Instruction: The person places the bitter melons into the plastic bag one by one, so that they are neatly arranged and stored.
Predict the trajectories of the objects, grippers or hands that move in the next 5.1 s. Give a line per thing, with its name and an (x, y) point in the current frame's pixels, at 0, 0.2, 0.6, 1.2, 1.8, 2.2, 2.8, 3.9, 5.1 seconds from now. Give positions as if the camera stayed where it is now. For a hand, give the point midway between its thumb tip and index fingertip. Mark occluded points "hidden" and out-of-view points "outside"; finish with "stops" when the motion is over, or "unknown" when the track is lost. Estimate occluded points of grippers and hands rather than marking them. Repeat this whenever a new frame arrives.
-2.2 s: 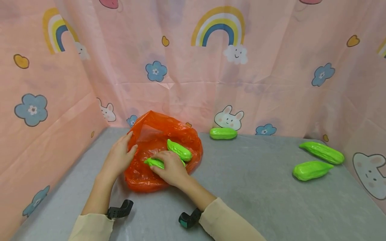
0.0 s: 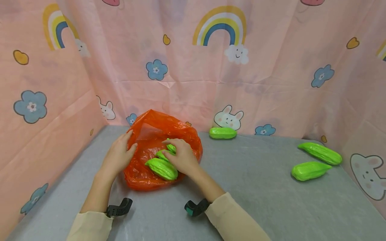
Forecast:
green bitter melon: (223, 133) (223, 133) (223, 133) (223, 133) (222, 133) (222, 133) (223, 137) (225, 140) (221, 141)
right hand: (168, 147) (173, 144) (180, 139) (202, 131) (220, 129) (226, 130) (223, 132) (228, 131) (222, 135)

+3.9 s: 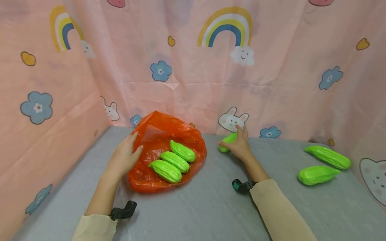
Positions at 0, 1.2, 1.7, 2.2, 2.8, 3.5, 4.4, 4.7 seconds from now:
green bitter melon: (229, 142) (225, 143) (223, 145) (222, 143) (214, 136) (199, 136) (180, 142) (178, 145)
right hand: (233, 133) (226, 137) (224, 136) (223, 133) (214, 129) (198, 130) (179, 139) (177, 141)

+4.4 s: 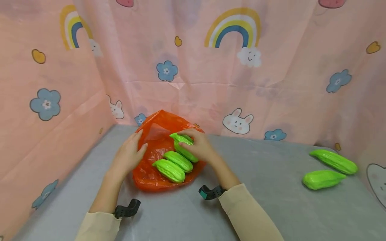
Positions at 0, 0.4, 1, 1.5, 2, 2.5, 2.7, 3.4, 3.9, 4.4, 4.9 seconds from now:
green bitter melon: (184, 142) (182, 145) (181, 149) stops
right hand: (183, 139) (181, 141) (179, 145) (179, 145) (185, 141) (202, 145) (213, 145) (244, 150) (268, 154) (297, 155) (312, 155)

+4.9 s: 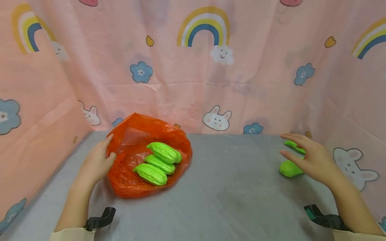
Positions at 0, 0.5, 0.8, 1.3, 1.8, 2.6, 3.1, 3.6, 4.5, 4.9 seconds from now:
green bitter melon: (295, 167) (295, 167) (295, 167) (296, 166) (296, 167) (293, 165) (280, 160) (267, 161) (274, 171) (280, 173)
right hand: (284, 145) (293, 147) (297, 149) (293, 160) (290, 165) (287, 164) (275, 159) (263, 160) (271, 166) (272, 164)

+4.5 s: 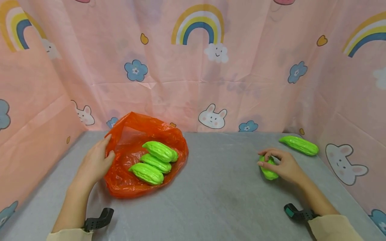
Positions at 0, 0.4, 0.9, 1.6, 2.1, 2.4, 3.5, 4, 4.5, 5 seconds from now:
green bitter melon: (269, 168) (275, 170) (281, 170) (277, 168) (274, 165) (268, 161) (205, 138) (182, 135) (159, 137) (149, 145)
right hand: (266, 163) (267, 162) (276, 159) (269, 159) (266, 157) (260, 153) (202, 138) (180, 134) (157, 136) (147, 145)

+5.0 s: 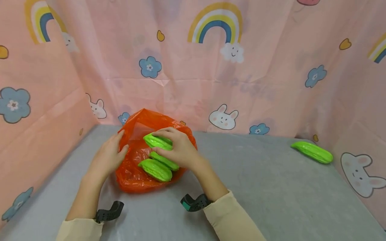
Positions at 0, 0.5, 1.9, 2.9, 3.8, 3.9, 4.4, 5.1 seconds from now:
green bitter melon: (160, 143) (158, 150) (158, 158) stops
right hand: (158, 142) (154, 148) (155, 154) (162, 147) (192, 138) (196, 137) (219, 134) (248, 142)

